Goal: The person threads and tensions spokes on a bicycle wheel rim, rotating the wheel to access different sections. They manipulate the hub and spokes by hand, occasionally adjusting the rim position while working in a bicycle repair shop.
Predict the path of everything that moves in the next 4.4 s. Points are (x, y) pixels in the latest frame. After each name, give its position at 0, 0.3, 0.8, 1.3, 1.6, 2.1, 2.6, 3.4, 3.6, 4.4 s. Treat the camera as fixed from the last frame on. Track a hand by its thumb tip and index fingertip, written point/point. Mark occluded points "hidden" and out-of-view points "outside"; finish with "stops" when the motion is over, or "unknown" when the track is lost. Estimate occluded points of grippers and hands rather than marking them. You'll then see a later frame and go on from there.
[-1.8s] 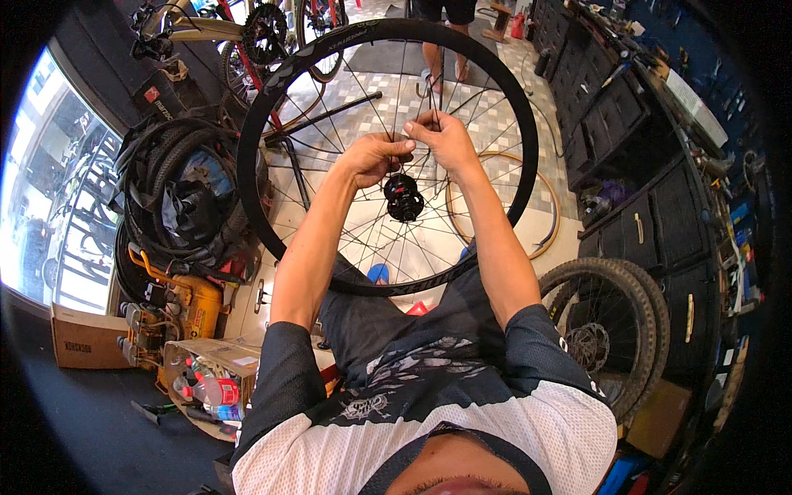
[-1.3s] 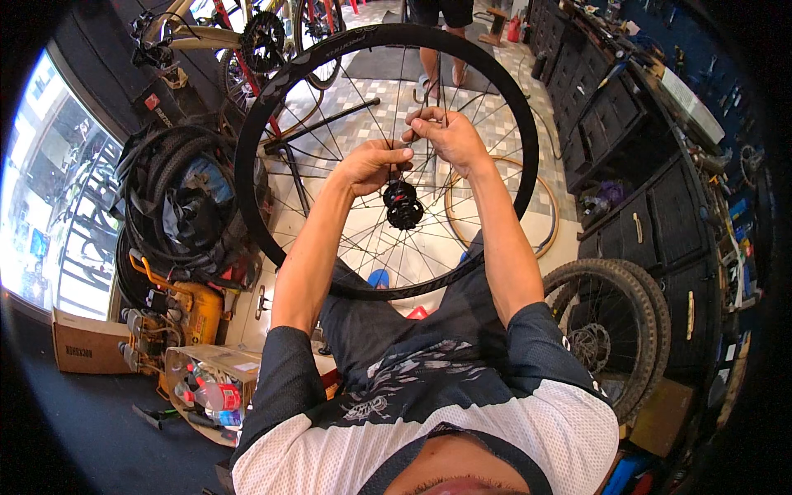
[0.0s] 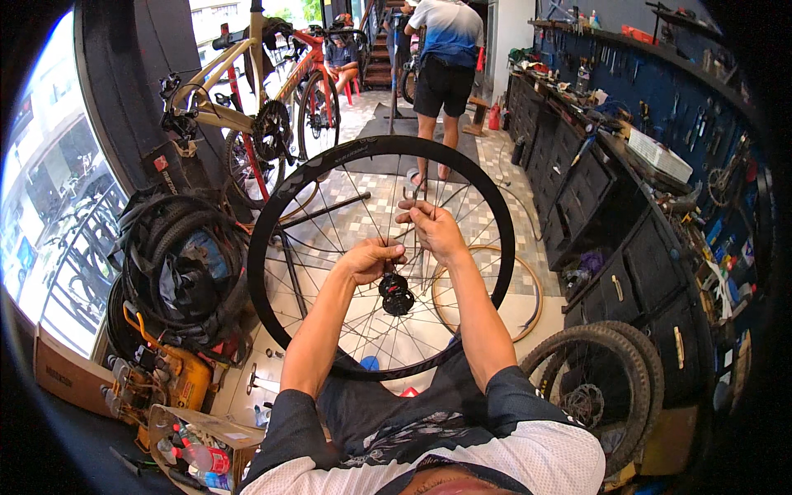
thin black spoke: hidden hidden hidden hidden (420, 241) (456, 345) (447, 360) (428, 359) (424, 353) (424, 354)
left hand: (402, 247)/(402, 250) (403, 248)/(402, 249) (402, 246)/(401, 247) (398, 241)/(401, 247) (398, 244)/(404, 251) (397, 253)/(386, 262) (400, 255)/(387, 267) (401, 259)/(390, 269) (401, 261)/(392, 273) (400, 262)/(384, 264)
right hand: (411, 210)/(401, 210) (409, 211)/(408, 212) (407, 208)/(407, 207) (408, 207)/(408, 207) (424, 235)/(421, 229) (427, 326)/(418, 310) (417, 328)/(411, 313) (402, 324)/(404, 313) stops

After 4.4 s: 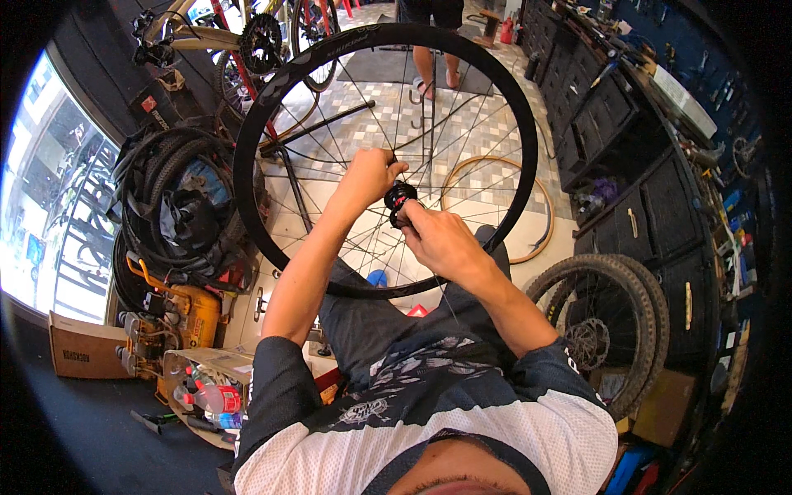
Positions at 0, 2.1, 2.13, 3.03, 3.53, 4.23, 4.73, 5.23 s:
thin black spoke: (433, 270) (436, 270) (436, 272) (388, 214) (443, 285) (446, 268) (434, 266) (428, 259)
left hand: (406, 166)/(389, 169) (392, 195)/(382, 193) (392, 197)/(382, 194) (390, 196)/(382, 192) (391, 197)/(384, 196) (391, 195)/(384, 194) (388, 193)/(379, 192) (386, 194)/(378, 191)
right hand: (408, 230)/(409, 217) (413, 237)/(414, 227) (413, 237)/(414, 228) (411, 226)/(418, 222) (414, 249)/(425, 228) (474, 312)/(485, 309) (463, 316)/(470, 315) (449, 304)/(458, 302)

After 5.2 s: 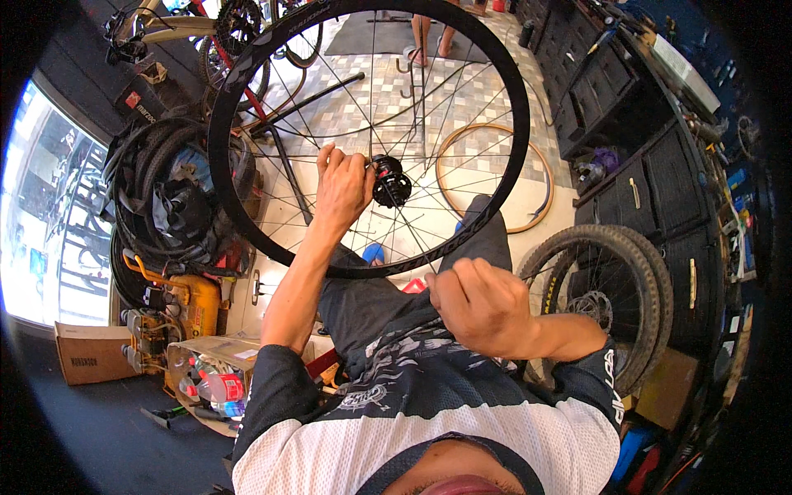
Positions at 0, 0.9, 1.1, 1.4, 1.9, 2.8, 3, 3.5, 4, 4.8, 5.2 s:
thin black spoke: (413, 236) (396, 207) hidden hidden hidden hidden (353, 125) (334, 89) (375, 95) (400, 128) (407, 138)
left hand: (372, 167)/(364, 165) (373, 172)/(372, 159) (369, 178)/(373, 168) (374, 174)/(375, 168) (375, 178)/(376, 171) (366, 181)/(362, 162) (364, 174)/(357, 151) (370, 176)/(369, 157) (379, 173)/(385, 159) (373, 163)/(380, 161) (378, 165)/(385, 166)
right hand: (437, 285)/(447, 282) (409, 234)/(410, 225) (384, 211)/(398, 199) (405, 221)/(408, 212) (395, 203)/(397, 180) (373, 173)/(369, 149) (358, 149)/(355, 117) (334, 100)/(321, 68) (381, 96)/(384, 69) (477, 163)/(467, 161) (434, 148)/(427, 148)

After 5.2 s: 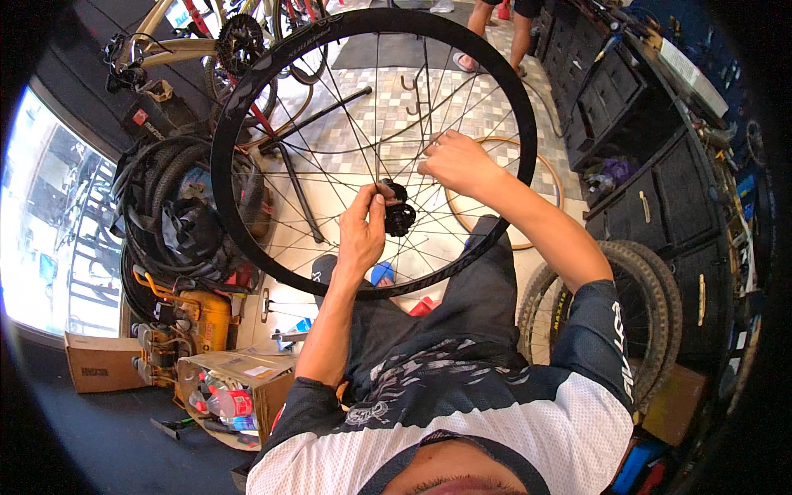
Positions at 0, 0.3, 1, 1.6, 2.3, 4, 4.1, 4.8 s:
thin black spoke: (411, 163) (411, 163) (412, 161) (415, 161) (412, 156) hidden hidden (420, 271)
right hand: (438, 173)/(431, 173) (432, 166)/(428, 159) (423, 162)/(411, 164) (424, 174)/(407, 177) (421, 161)/(411, 159) (422, 235)/(410, 222) (420, 238)/(408, 226) (435, 342)/(433, 345)

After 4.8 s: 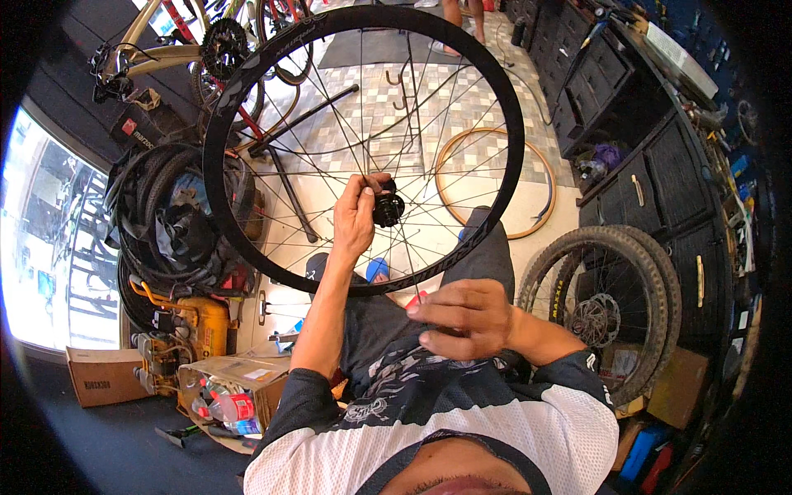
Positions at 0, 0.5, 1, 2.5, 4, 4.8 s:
black bicycle wheel: (381, 189) (382, 193) (379, 192) (382, 206) stops
thin black spoke: (410, 262) (386, 185) (366, 120) stops
left hand: (368, 186)/(377, 189) (371, 193)/(381, 190) (348, 156)/(322, 129) (328, 56)/(336, 58) (340, 49)/(346, 49) (332, 53)/(347, 49)
right hand: (429, 334)/(426, 337) (411, 125)/(401, 113) (376, 142)/(377, 143) (373, 146)/(381, 139) (367, 135)/(377, 133) (368, 134)/(378, 133)

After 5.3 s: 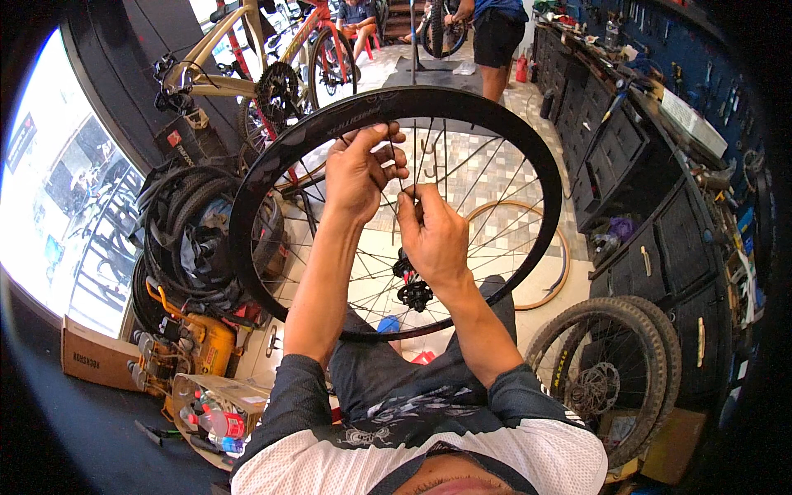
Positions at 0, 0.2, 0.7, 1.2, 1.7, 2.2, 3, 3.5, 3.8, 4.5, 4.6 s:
left hand: (383, 126)/(390, 127) (391, 128)/(391, 127) (383, 128)/(392, 127) (370, 144)/(368, 129) (453, 119)/(410, 110) (464, 117)/(456, 118) (350, 137)/(358, 135) (354, 130)/(361, 131) (356, 130)/(363, 129) (357, 132)/(365, 135) (356, 132)/(364, 135)
right hand: (402, 199)/(410, 200) (401, 198)/(409, 198) (401, 194)/(410, 195) (401, 191)/(410, 189) (439, 206)/(428, 210) (437, 219)/(424, 208) (382, 226)/(378, 183) (384, 215)/(380, 170) (389, 217)/(384, 173) stops

